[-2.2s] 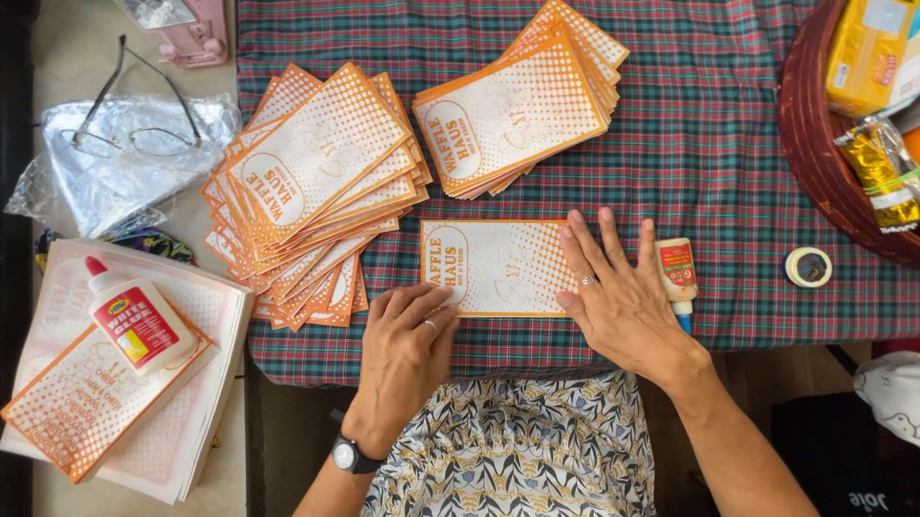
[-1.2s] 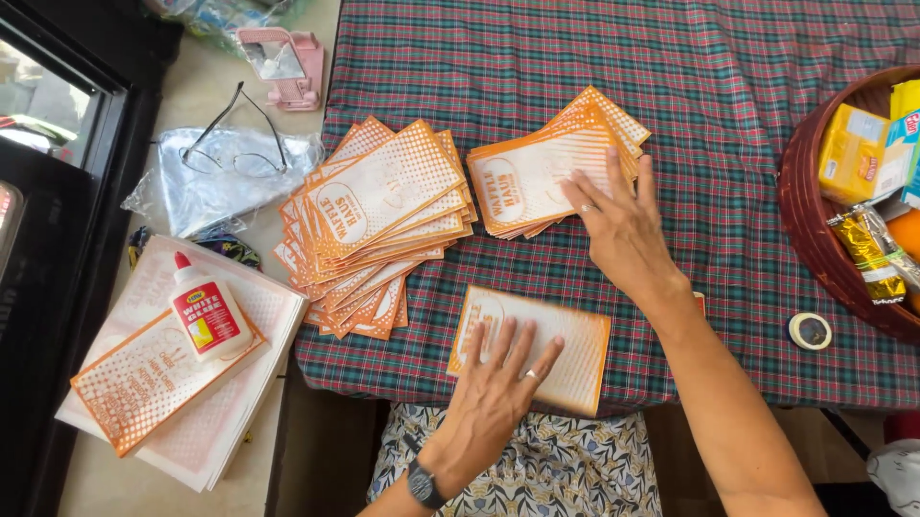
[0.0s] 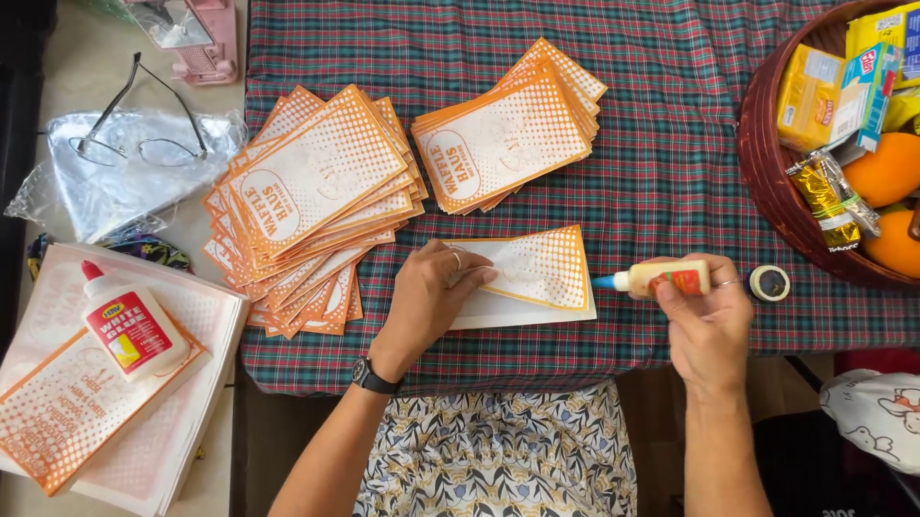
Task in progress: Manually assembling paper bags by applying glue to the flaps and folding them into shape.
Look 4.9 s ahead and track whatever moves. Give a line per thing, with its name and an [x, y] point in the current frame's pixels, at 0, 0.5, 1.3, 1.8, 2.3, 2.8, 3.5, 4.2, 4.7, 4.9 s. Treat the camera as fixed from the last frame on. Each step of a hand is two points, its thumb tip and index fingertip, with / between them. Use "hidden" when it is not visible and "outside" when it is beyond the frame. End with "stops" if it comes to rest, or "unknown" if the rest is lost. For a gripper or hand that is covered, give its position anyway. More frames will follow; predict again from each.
small glue bottle with blue tip: [661, 279] [652, 270] [664, 271] [643, 263] [641, 259] [650, 281] [658, 309] [635, 344] [600, 338] [538, 342]
orange and white Waffle Haus paper bag: [515, 277] [515, 279] [524, 285] [517, 290] [514, 269] [517, 276] [515, 277] [511, 270] [514, 264] [512, 254]
left hand: [493, 273]/[489, 267] [487, 274]/[486, 271] [497, 272]/[495, 270] [612, 378]/[592, 346] [550, 291]/[547, 249] [563, 300]/[551, 248] [566, 310]/[557, 243] [578, 307]/[555, 238] [542, 286]/[550, 279] [545, 274]/[547, 277]
right hand: [664, 286]/[686, 265] [641, 273]/[668, 261] [655, 270]/[680, 259] [621, 266]/[640, 253] [619, 254]/[640, 242] [629, 280]/[647, 269] [640, 310]/[660, 297] [613, 344]/[635, 331] [587, 338]/[610, 328] [534, 340]/[548, 326]

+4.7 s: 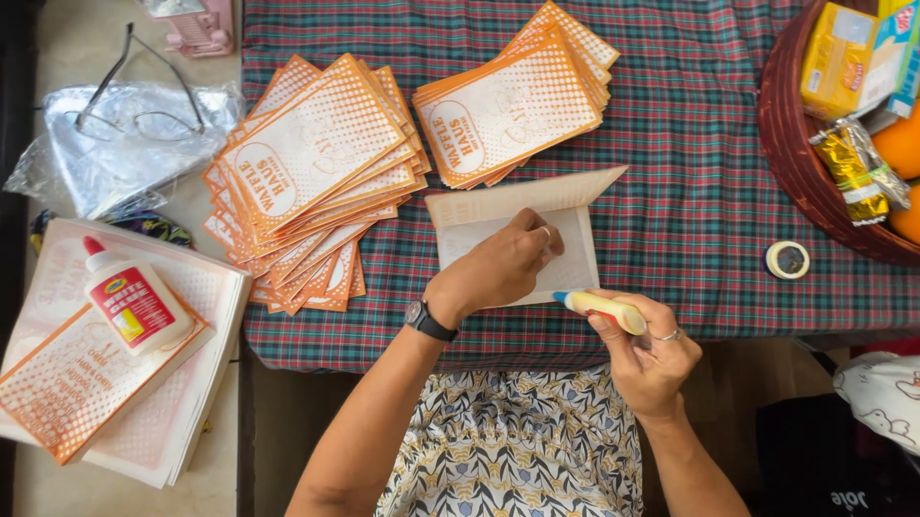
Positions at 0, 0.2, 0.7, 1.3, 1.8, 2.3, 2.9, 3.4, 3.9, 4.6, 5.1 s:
small glue bottle with blue tip: [604, 309] [541, 313] [622, 284] [678, 256] [678, 256] [678, 256] [678, 256] [678, 256] [678, 256] [716, 252] [701, 257]
orange and white Waffle Haus paper bag: [517, 238] [516, 227] [513, 241] [516, 260] [510, 261] [513, 261] [517, 265] [522, 293] [292, 159] [310, 171] [310, 171]
orange and white Waffle Haus paper bag: [509, 111] [509, 111] [509, 111] [509, 111] [509, 111] [509, 111] [509, 111] [509, 111] [519, 248] [522, 264] [522, 272]
left hand: [546, 261]/[555, 254] [549, 248]/[551, 252] [538, 275]/[554, 270] [469, 321]/[470, 307] [454, 320]/[466, 304] [458, 319]/[468, 302] [568, 292]/[531, 220] [572, 400]/[554, 261] [296, 195]/[315, 120] [499, 314]/[518, 295] [514, 276]/[493, 270]
right hand: [592, 312]/[615, 302] [537, 314]/[551, 300] [628, 281]/[661, 252] [608, 296]/[607, 287] [593, 306]/[591, 294] [580, 280]/[570, 246] [570, 303]/[571, 223] [566, 199]/[558, 155] [543, 290]/[522, 268] [717, 252]/[722, 239] [708, 263]/[729, 246]

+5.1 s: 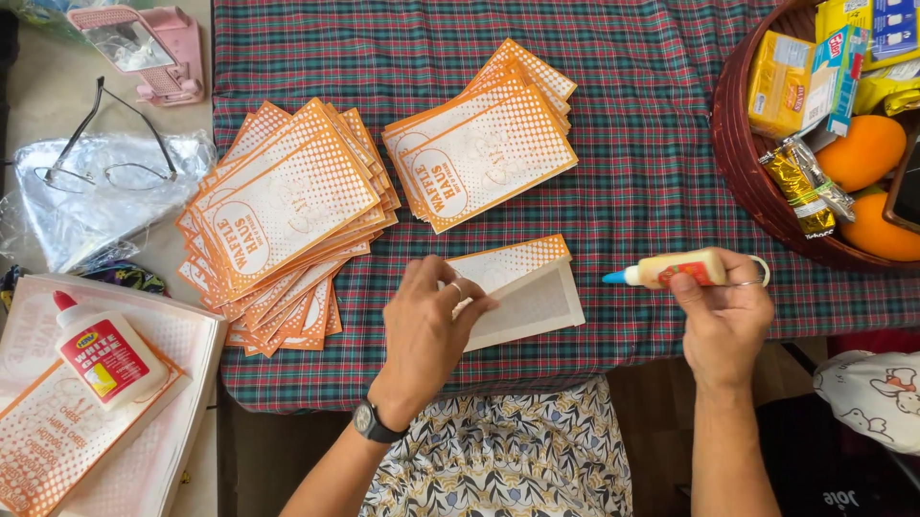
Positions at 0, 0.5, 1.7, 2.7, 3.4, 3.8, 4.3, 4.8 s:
small glue bottle with blue tip: [673, 271] [625, 275] [672, 258] stops
orange and white Waffle Haus paper bag: [503, 294] [499, 294] [491, 256] [506, 267] [505, 268] [505, 265] [506, 273] [467, 325]
left hand: [496, 299]/[475, 294] [521, 317]/[541, 312] [560, 310]/[524, 238] [579, 331]/[539, 253] [573, 339]/[538, 253] [574, 335]/[537, 253] [571, 324]/[539, 251] [535, 354]/[499, 283]
right hand: [681, 276]/[699, 258] [622, 278]/[638, 262] [587, 311]/[590, 296] [588, 336]/[599, 315] [595, 326]/[600, 314] [602, 330]/[603, 317] [584, 332]/[598, 311] [552, 360]/[557, 344]

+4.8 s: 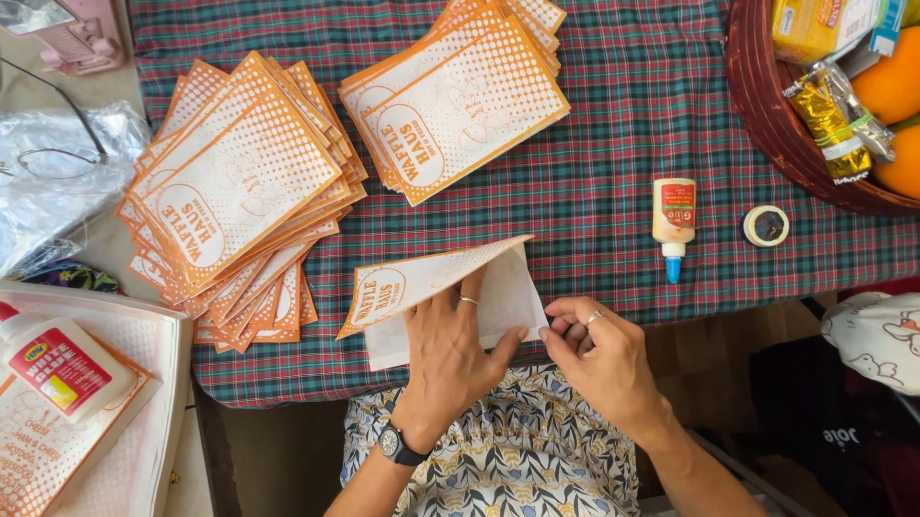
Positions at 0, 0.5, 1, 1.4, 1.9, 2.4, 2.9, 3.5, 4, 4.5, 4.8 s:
left hand: [524, 328]/[480, 254] [521, 338]/[479, 262] [519, 335]/[476, 262] [526, 330]/[480, 258] [530, 319]/[481, 251] [531, 324]/[484, 249] [528, 322]/[480, 244] [519, 316]/[483, 248] [526, 313]/[479, 242] [525, 310]/[483, 241] [527, 306]/[482, 240]
right hand: [543, 333]/[548, 315] [551, 337]/[553, 319] [542, 336]/[548, 322] [552, 336]/[547, 320] [544, 341]/[547, 335] [547, 351]/[544, 334] [543, 352]/[542, 331] [536, 353]/[533, 335] [548, 349]/[534, 332] [556, 351]/[533, 330] [568, 344]/[546, 326]

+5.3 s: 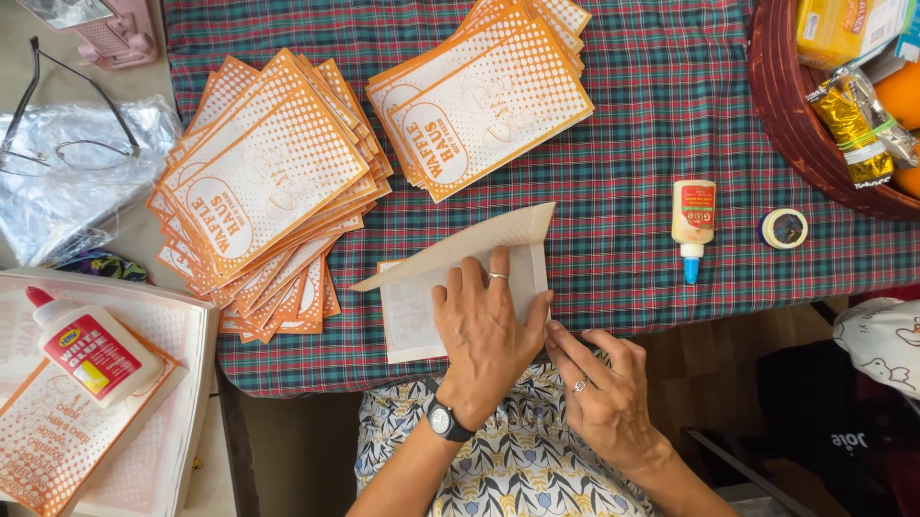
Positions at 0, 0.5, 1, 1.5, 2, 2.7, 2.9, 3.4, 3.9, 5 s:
small glue bottle with blue tip: [693, 218] [693, 218] [693, 218] [697, 224] [616, 266] [611, 297] [620, 336] [604, 376] [578, 368] [649, 255]
orange and white Waffle Haus paper bag: [463, 287] [459, 271] [452, 318] [473, 305] [467, 295] [471, 315] [471, 313] [471, 301] [461, 278] [436, 343]
left hand: [547, 293]/[503, 249] [538, 250]/[480, 240] [505, 313]/[495, 300] [513, 326]/[503, 300] [508, 331]/[493, 253] [539, 343]/[506, 261] [541, 333]/[505, 263] [555, 320]/[507, 249] [517, 318]/[515, 302] [379, 485]/[370, 462]
right hand: [564, 357]/[547, 335] [576, 370]/[547, 354] [574, 349]/[554, 333] [672, 243]/[713, 209] [601, 268]/[621, 246] [602, 296]/[613, 282] [611, 339]/[622, 320] [587, 391]/[607, 362] [567, 377]/[583, 355] [641, 252]/[663, 210]

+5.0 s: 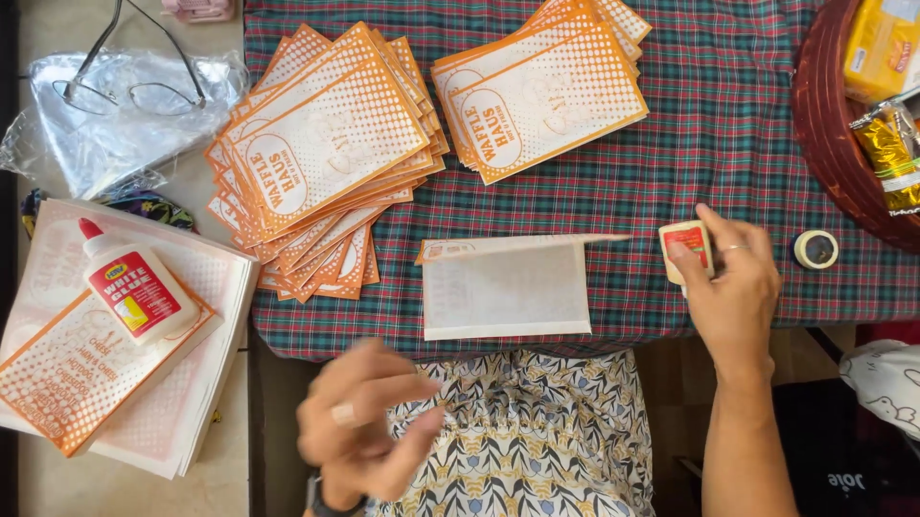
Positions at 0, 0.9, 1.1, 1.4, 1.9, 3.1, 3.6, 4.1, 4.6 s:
left hand: [442, 410]/[433, 390] [451, 357]/[454, 330] [446, 349]/[456, 327] [442, 347]/[454, 324] [452, 339]/[452, 304] [418, 310]/[441, 288] [463, 325]/[461, 306] [471, 325]/[489, 316] [465, 336]/[485, 320]
right hand: [678, 247]/[704, 208] [603, 327]/[588, 314] [587, 342]/[591, 328] [585, 341]/[589, 332] [581, 339]/[585, 332] [579, 338]/[582, 333] [573, 347]/[581, 332] [593, 325]/[590, 317] [579, 338]/[580, 328]

